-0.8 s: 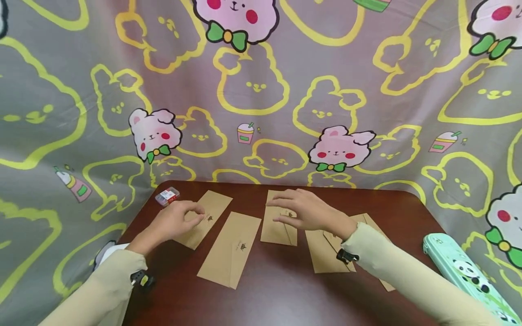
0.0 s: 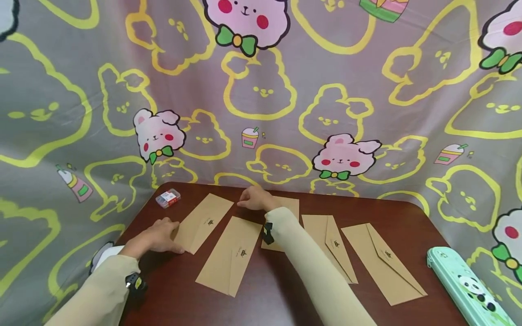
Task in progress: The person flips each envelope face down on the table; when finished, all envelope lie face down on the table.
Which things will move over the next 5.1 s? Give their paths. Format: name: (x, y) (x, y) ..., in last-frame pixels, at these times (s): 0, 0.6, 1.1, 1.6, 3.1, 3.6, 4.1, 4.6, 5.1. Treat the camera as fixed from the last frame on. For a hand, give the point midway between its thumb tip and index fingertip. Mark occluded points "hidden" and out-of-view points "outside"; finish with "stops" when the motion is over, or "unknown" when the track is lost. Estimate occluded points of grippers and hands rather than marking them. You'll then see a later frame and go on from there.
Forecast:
right hand: (238, 205) (227, 207) (228, 208) (228, 209) (230, 204) (227, 192) (218, 185) (218, 182) (216, 180)

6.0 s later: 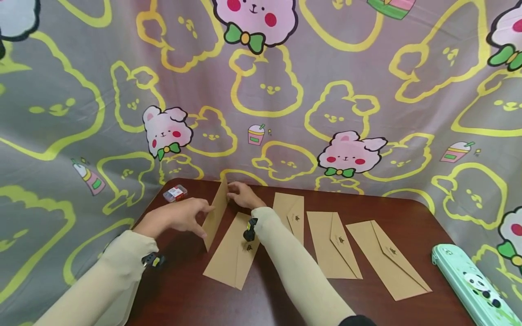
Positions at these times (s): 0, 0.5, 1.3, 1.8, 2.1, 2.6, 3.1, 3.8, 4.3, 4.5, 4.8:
left hand: (210, 223) (212, 223) (207, 217) (196, 219) (191, 230) (189, 234) (185, 236) (184, 239) stops
right hand: (226, 190) (227, 196) (227, 191) (230, 187) (234, 186) (235, 182) (228, 188) (226, 203) stops

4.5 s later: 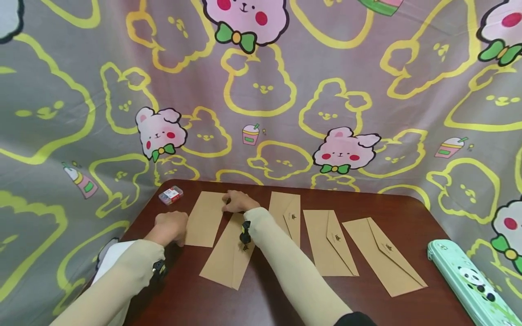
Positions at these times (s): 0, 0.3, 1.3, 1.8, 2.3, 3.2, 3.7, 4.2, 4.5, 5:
brown paper envelope: (230, 250) (230, 250) (234, 250) (236, 249) (237, 248) (238, 245) (241, 237) stops
left hand: (180, 240) (178, 241) (209, 273) (211, 274) (211, 274) (217, 271) (235, 274) (236, 258) (241, 249) (246, 261)
right hand: (221, 204) (222, 205) (258, 225) (258, 224) (263, 215) (257, 213) (248, 199) (244, 202) stops

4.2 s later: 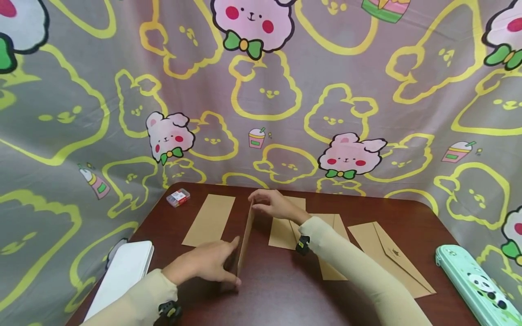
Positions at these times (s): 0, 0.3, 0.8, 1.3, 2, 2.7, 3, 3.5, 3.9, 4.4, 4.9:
brown paper envelope: (245, 238) (245, 239) (247, 240) (247, 240) (247, 240) (247, 233) (246, 233) (248, 231) (248, 225) stops
left hand: (241, 260) (247, 251) (251, 262) (250, 262) (249, 261) (237, 248) (232, 246) (231, 247) (234, 243) (228, 250) (230, 243)
right hand: (250, 204) (250, 203) (249, 203) (252, 214) (252, 218) (263, 206) (266, 204) (264, 200) (262, 206) (261, 214) (260, 213)

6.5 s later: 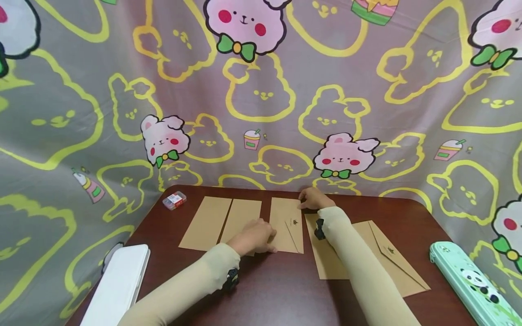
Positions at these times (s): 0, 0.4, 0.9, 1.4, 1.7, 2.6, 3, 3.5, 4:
left hand: (272, 249) (272, 249) (273, 250) (280, 244) (286, 242) (292, 232) (295, 239) stops
right hand: (298, 204) (299, 202) (300, 204) (295, 192) (290, 189) (287, 189) (286, 188) (287, 193) (285, 199)

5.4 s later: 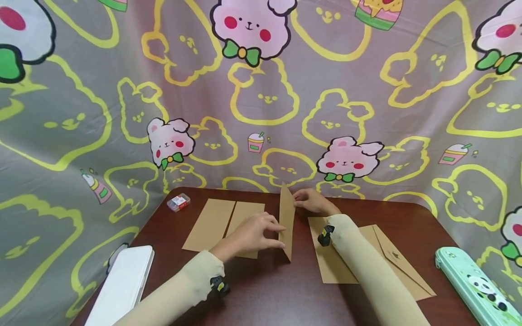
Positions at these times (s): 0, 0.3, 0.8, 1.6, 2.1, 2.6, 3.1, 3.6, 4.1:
brown paper envelope: (286, 223) (287, 223) (289, 227) (284, 234) stops
left hand: (285, 240) (280, 241) (276, 247) (264, 259) (262, 260) (292, 259) (319, 269) (321, 280) (316, 277)
right hand: (293, 202) (296, 200) (299, 200) (292, 211) (288, 211) (310, 209) (333, 221) stops

